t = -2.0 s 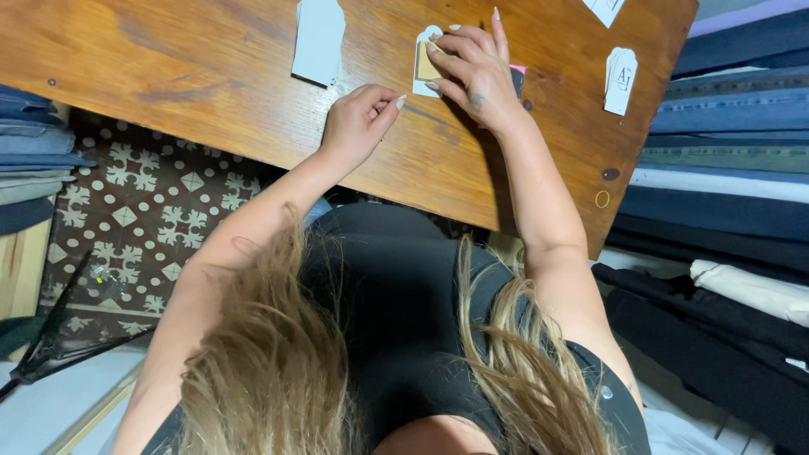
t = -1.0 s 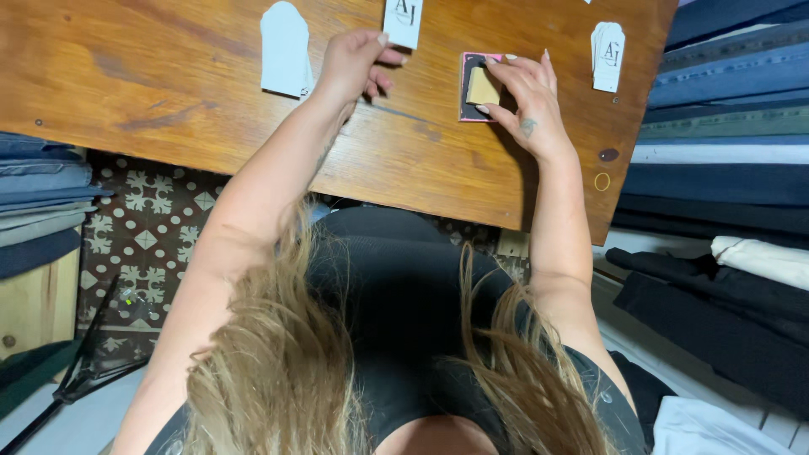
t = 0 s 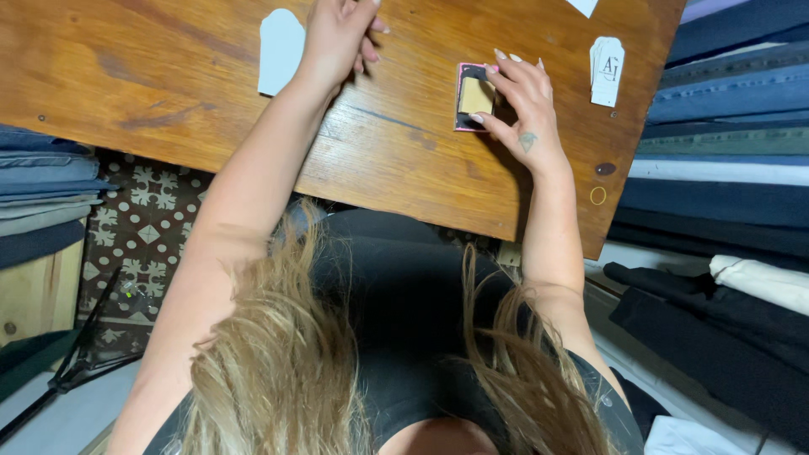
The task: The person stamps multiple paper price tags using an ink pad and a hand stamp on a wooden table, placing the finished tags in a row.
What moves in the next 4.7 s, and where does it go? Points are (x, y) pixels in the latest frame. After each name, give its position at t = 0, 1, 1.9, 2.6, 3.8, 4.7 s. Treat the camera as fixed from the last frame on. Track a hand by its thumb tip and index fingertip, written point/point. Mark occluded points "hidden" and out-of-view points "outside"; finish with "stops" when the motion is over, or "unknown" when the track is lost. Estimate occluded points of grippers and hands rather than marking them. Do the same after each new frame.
wooden hand stamp: (477, 96) (461, 102) (463, 87) (472, 98) (386, 91) (385, 92)
white paper tag: hidden (276, 52) (387, 92) stops
left hand: outside/(377, 12) (225, 73)/(248, 51) (210, 76)/(247, 65) (204, 78)/(237, 62) (216, 80)/(245, 69) (317, 139)/(322, 127)
right hand: (473, 119)/(486, 77) (267, 94)/(267, 76) (426, 106)/(427, 89) (469, 123)/(471, 86) (379, 112)/(387, 76) (376, 111)/(384, 78)

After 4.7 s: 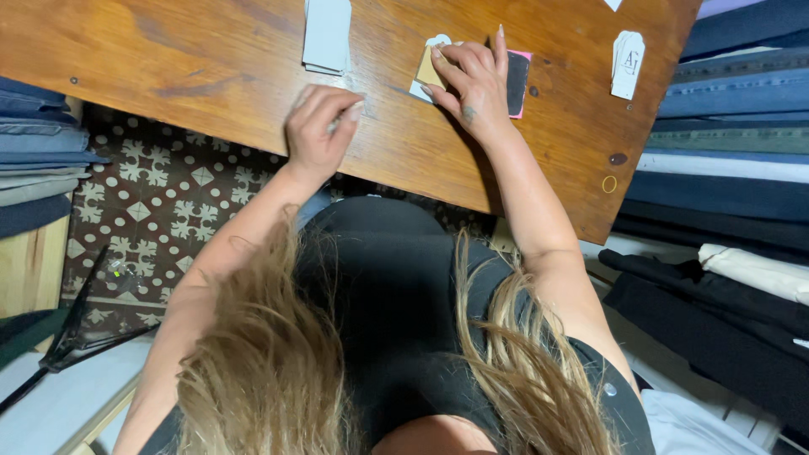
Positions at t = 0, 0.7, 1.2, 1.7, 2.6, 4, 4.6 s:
wooden hand stamp: (431, 67) (502, 44) (529, 81) (517, 84) (510, 80) stops
white paper tag: (429, 71) (458, 30) hidden hidden hidden outside outside
left hand: (363, 112)/(364, 101) (439, 58)/(441, 63) outside (436, 17)/(438, 21) (265, 54)/(282, 55) (325, 74)/(323, 56) (327, 77)/(322, 57)
right hand: (416, 87)/(425, 54) (483, 71)/(519, 35) (508, 94)/(546, 64) (502, 104)/(506, 62) (427, 94)/(427, 57) (329, 59)/(312, 19) (335, 60)/(316, 25)

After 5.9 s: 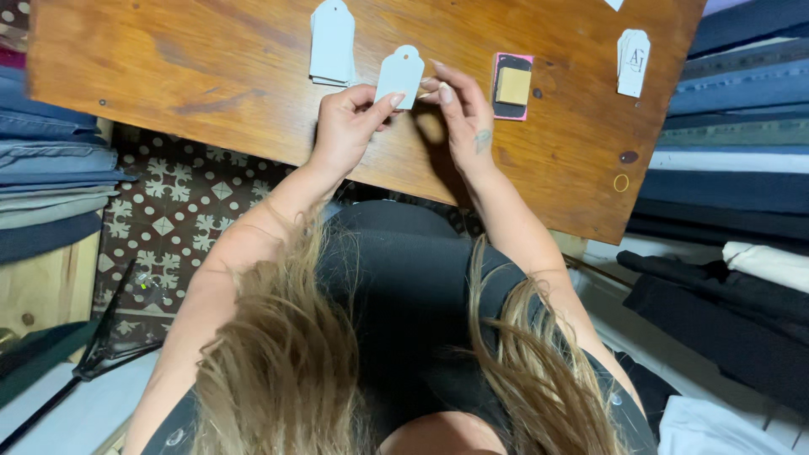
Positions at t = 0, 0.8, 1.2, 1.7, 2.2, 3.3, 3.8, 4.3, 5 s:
wooden hand stamp: (513, 86) (513, 84) (512, 87) (496, 78) (425, 73) (424, 68) (434, 96) (515, 92) (516, 93)
white paper tag: (398, 78) (425, 65) (425, 65) (425, 65) (425, 65) (425, 65) (425, 74) (452, 75) outside
left hand: (401, 104)/(402, 113) (382, 120)/(385, 110) (383, 121)/(387, 112) (386, 123)/(389, 115) (393, 122)/(394, 115) (397, 105)/(399, 111) (433, 57)/(430, 74) (448, 55)/(448, 62) (456, 38)/(457, 40)
right hand: (441, 98)/(435, 77) (506, 110)/(517, 70) (507, 109)/(508, 75) (487, 100)/(496, 67) (414, 94)/(418, 59) (410, 91)/(416, 52) (434, 118)/(444, 83) (503, 112)/(524, 73) outside

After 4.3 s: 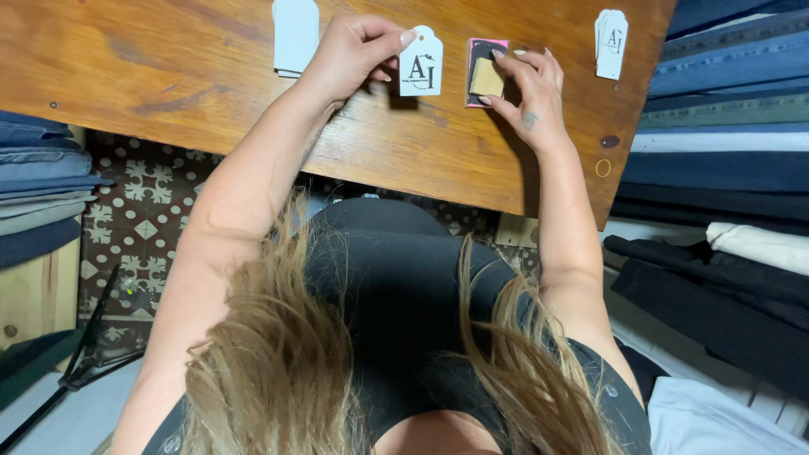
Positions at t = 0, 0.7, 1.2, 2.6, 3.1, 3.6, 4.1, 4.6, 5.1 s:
wooden hand stamp: (488, 78) (488, 80) (488, 80) (485, 67) (484, 78) (479, 71) (406, 60) stops
white paper tag: (421, 62) outside outside stops
white paper tag: hidden hidden (295, 32) (412, 48) (403, 61) stops
left hand: (415, 41)/(417, 49) (421, 23)/(425, 25) (329, 84)/(335, 96) (399, 64)/(395, 75) (405, 86)/(380, 86) (382, 95)/(375, 86) (376, 88)/(373, 89) stops
right hand: (478, 100)/(497, 58) outside unknown

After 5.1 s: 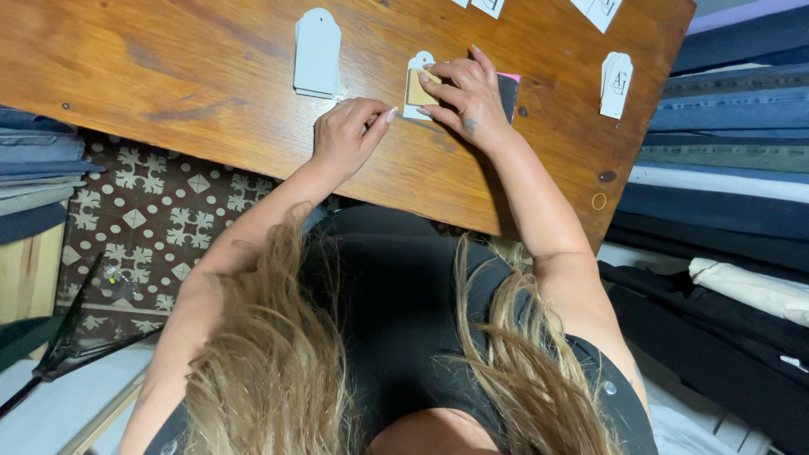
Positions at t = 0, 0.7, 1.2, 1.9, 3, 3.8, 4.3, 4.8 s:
wooden hand stamp: (422, 88) (430, 85) (495, 102) (495, 107) (495, 107) (493, 104) (502, 101) (453, 92)
white paper tag: (420, 86) (425, 79) (428, 59) (517, 20) (511, 25) stops
white paper tag: hidden hidden hidden hidden (316, 50) (427, 77) stops
left hand: (397, 113)/(392, 113) (414, 114)/(414, 117) (406, 100)/(408, 104) (446, 105)/(445, 93) (347, 138)/(317, 170) (364, 146)/(343, 168) (365, 142)/(348, 160) (367, 142)/(351, 159)
right hand: (416, 112)/(414, 80) (423, 108)/(430, 68) (487, 121)/(502, 85) (539, 5)/(538, 2) (302, 98)/(292, 40) (487, 100)/(499, 72) (493, 123)/(500, 87) (447, 118)/(453, 81)

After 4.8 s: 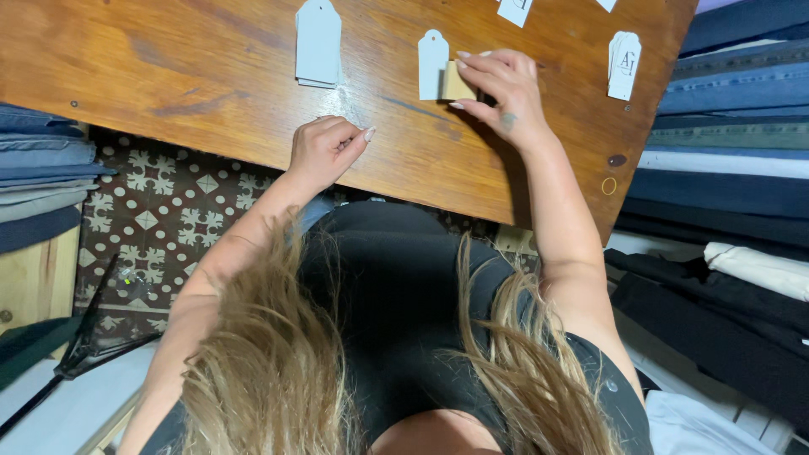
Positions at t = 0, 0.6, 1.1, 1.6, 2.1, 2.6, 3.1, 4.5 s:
wooden hand stamp: (459, 81) (435, 68) (435, 70) (435, 66) (500, 64) (507, 96) stops
white paper tag: (432, 66) (432, 66) (432, 66) (431, 63) (444, 68) (476, 72) (537, 50) (540, 18)
left hand: (374, 134)/(358, 152) (376, 135)/(360, 152) (380, 137)/(363, 154) (411, 114)/(407, 105) (432, 110)/(437, 109) (452, 120)/(460, 114) (483, 120)/(484, 103) (289, 104)/(313, 123)
right hand: (454, 107)/(459, 69) (426, 93)/(424, 53) (424, 93)/(422, 55) (422, 94)/(424, 49) (481, 94)/(507, 52) (520, 99)/(529, 72) (564, 38)/(561, 37) (299, 82)/(294, 39)

